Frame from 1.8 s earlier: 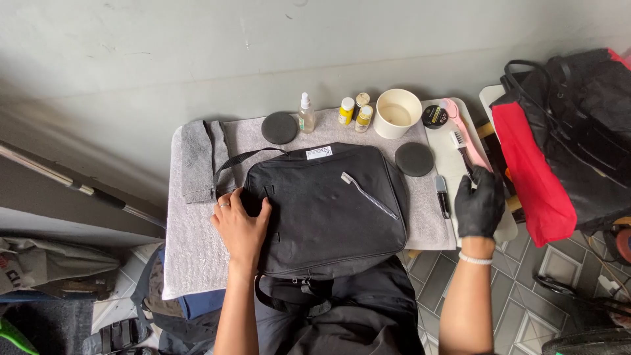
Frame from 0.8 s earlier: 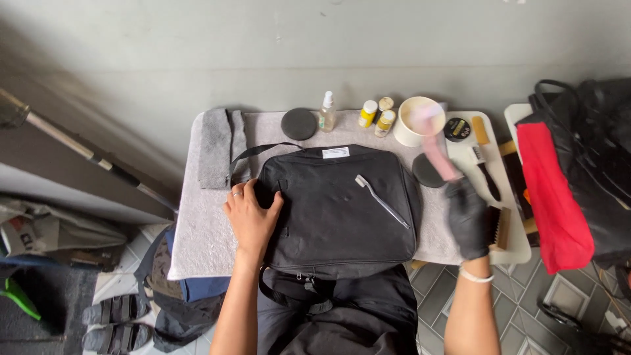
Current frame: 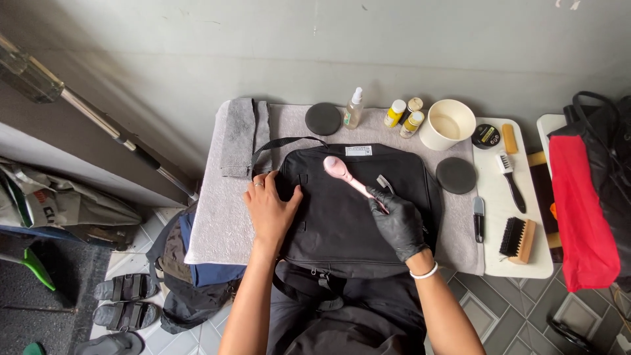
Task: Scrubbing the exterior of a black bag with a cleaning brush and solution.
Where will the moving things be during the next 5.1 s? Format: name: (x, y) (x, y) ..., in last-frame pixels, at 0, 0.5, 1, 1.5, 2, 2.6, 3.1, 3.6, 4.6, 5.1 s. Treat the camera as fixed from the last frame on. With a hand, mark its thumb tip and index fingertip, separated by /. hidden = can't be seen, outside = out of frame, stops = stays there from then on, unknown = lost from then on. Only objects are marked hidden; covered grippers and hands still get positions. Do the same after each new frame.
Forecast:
pink long-handled brush: (352, 180) (358, 174) (356, 166) (338, 177) (339, 180) (520, 163) (528, 148) (517, 157) stops
white-headed brush with black handle: (511, 180) (511, 180) (511, 180) (511, 180) (511, 180) (511, 180) (511, 180) (510, 171) (507, 171) (351, 179)
right hand: (369, 198)/(366, 190) (372, 194)/(375, 178) (370, 198)/(368, 177) (353, 201)/(352, 190) (358, 200)/(355, 191) (519, 195)/(523, 183) (525, 175)/(527, 159) (497, 181)/(508, 182) (506, 181)/(512, 186) (354, 188)/(352, 180)

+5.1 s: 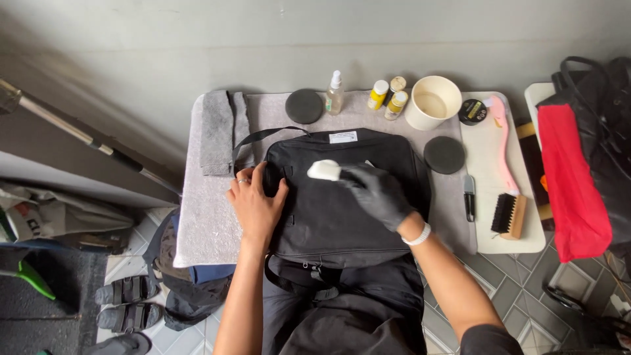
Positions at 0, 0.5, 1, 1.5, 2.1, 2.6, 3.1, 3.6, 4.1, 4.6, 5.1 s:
white-headed brush with black handle: (333, 173) (297, 174) (313, 151) (317, 150) (318, 148) (320, 145) (331, 135) (347, 145) (327, 146) (395, 166) (451, 118)
grey toothbrush: (370, 165) (370, 165) (370, 165) (370, 165) (370, 165) (370, 165) (370, 165) (370, 165) (370, 165) (381, 182) (439, 101)
left hand: (284, 182)/(264, 166) (282, 185)/(269, 162) (282, 183)/(269, 161) (282, 182)/(269, 161) (307, 197)/(280, 178) (325, 217)/(298, 191) stops
right hand: (339, 179)/(336, 172) (315, 176)/(305, 166) (324, 161)/(316, 153) (327, 159)/(318, 149) (323, 160)/(317, 151) (328, 160)/(319, 142) (337, 150)/(336, 142) (355, 160)/(350, 153) (340, 156)/(335, 149) (390, 184)/(402, 183) (453, 134)/(456, 130)

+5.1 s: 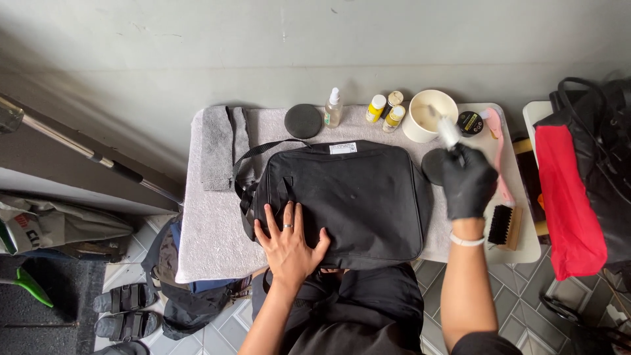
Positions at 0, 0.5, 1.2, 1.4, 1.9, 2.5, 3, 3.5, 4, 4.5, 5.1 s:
white-headed brush with black handle: (451, 138) (401, 128) (312, 164) (310, 181) (308, 167) (306, 178) (308, 176) stops
right hand: (452, 150)/(455, 147) (401, 133)/(402, 128) (328, 175)/(319, 169) (324, 189)/(315, 183) (321, 172)/(314, 169) (321, 181)/(308, 176) stops

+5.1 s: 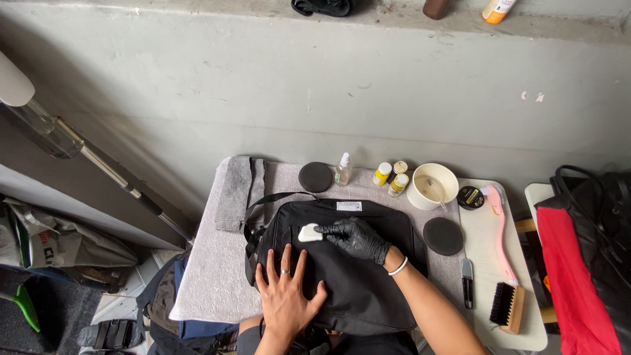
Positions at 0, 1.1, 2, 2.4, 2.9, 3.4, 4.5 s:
white-headed brush with black handle: (317, 233) (317, 234) (320, 228) (324, 224) (327, 230) (331, 235) (338, 228)
right hand: (326, 236)/(315, 229) (327, 238)/(317, 231) (330, 234)/(320, 225) (334, 230)/(324, 220) (336, 235)/(326, 225) (339, 239)/(328, 231) (347, 233)/(336, 223)

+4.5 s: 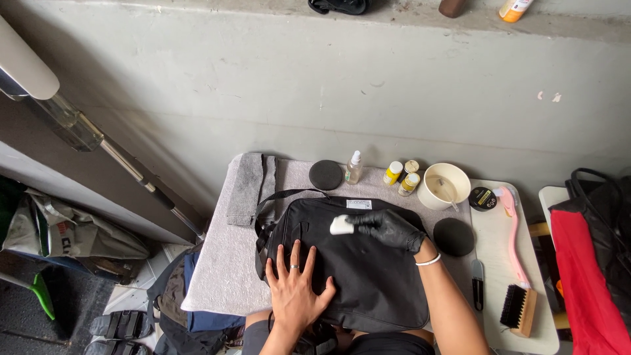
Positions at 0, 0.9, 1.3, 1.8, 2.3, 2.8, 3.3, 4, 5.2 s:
white-headed brush with black handle: (348, 225) (340, 232) (334, 227) (328, 232) (326, 229) (324, 230) (326, 223) (332, 216) (326, 236)
right hand: (357, 229)/(346, 220) (350, 235)/(339, 228) (344, 230)/(333, 221) (336, 235)/(326, 226) (334, 232)/(324, 224) (333, 233)/(322, 224) (335, 228)/(325, 218) (338, 221)/(328, 206) (327, 239)/(320, 225)

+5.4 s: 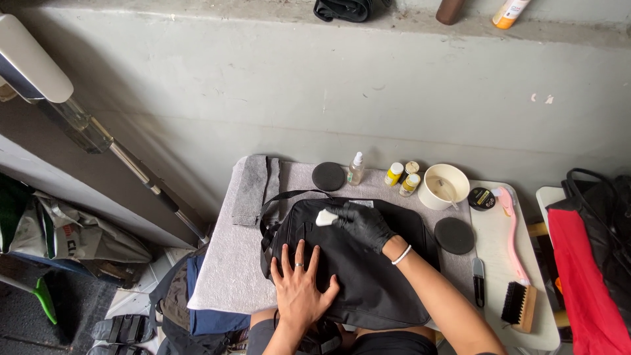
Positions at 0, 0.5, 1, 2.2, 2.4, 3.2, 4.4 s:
white-headed brush with black handle: (332, 218) (333, 233) (331, 229) (340, 233) (340, 212) (337, 212) (326, 245)
right hand: (334, 221)/(326, 207) (333, 234)/(327, 223) (343, 232)/(326, 221) (338, 235)/(330, 221) (345, 217)/(333, 201) (345, 216)/(330, 201) (335, 245)/(317, 234)

